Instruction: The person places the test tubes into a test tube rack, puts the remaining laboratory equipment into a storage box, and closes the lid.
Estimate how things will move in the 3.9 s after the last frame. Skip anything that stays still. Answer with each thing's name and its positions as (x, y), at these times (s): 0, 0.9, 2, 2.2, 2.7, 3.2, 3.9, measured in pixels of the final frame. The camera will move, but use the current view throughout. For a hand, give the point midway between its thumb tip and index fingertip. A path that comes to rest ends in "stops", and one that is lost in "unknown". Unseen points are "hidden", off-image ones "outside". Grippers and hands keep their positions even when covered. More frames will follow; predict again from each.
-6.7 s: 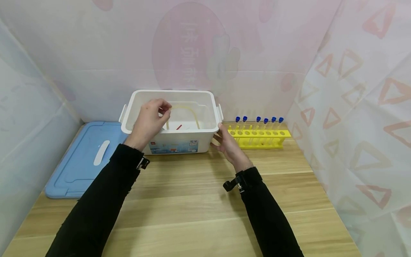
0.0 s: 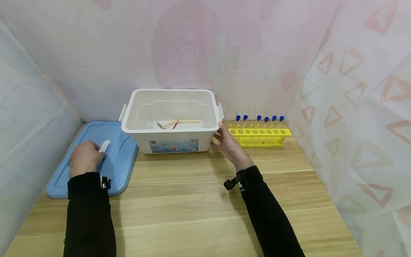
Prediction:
blue lid with white handle: (96, 154) (91, 142) (80, 134) (77, 129) (75, 119) (78, 108) (83, 103)
left hand: (95, 153) (86, 140) (72, 133) (69, 131) (68, 122) (68, 112) (74, 108)

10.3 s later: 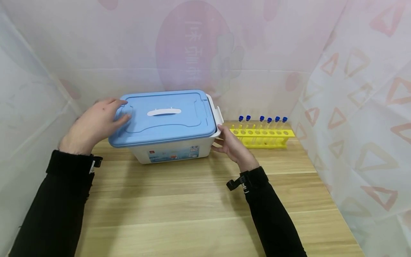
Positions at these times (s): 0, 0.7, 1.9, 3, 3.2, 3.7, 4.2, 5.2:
left hand: (123, 110) (125, 121) (131, 118) (119, 118) (118, 116) stops

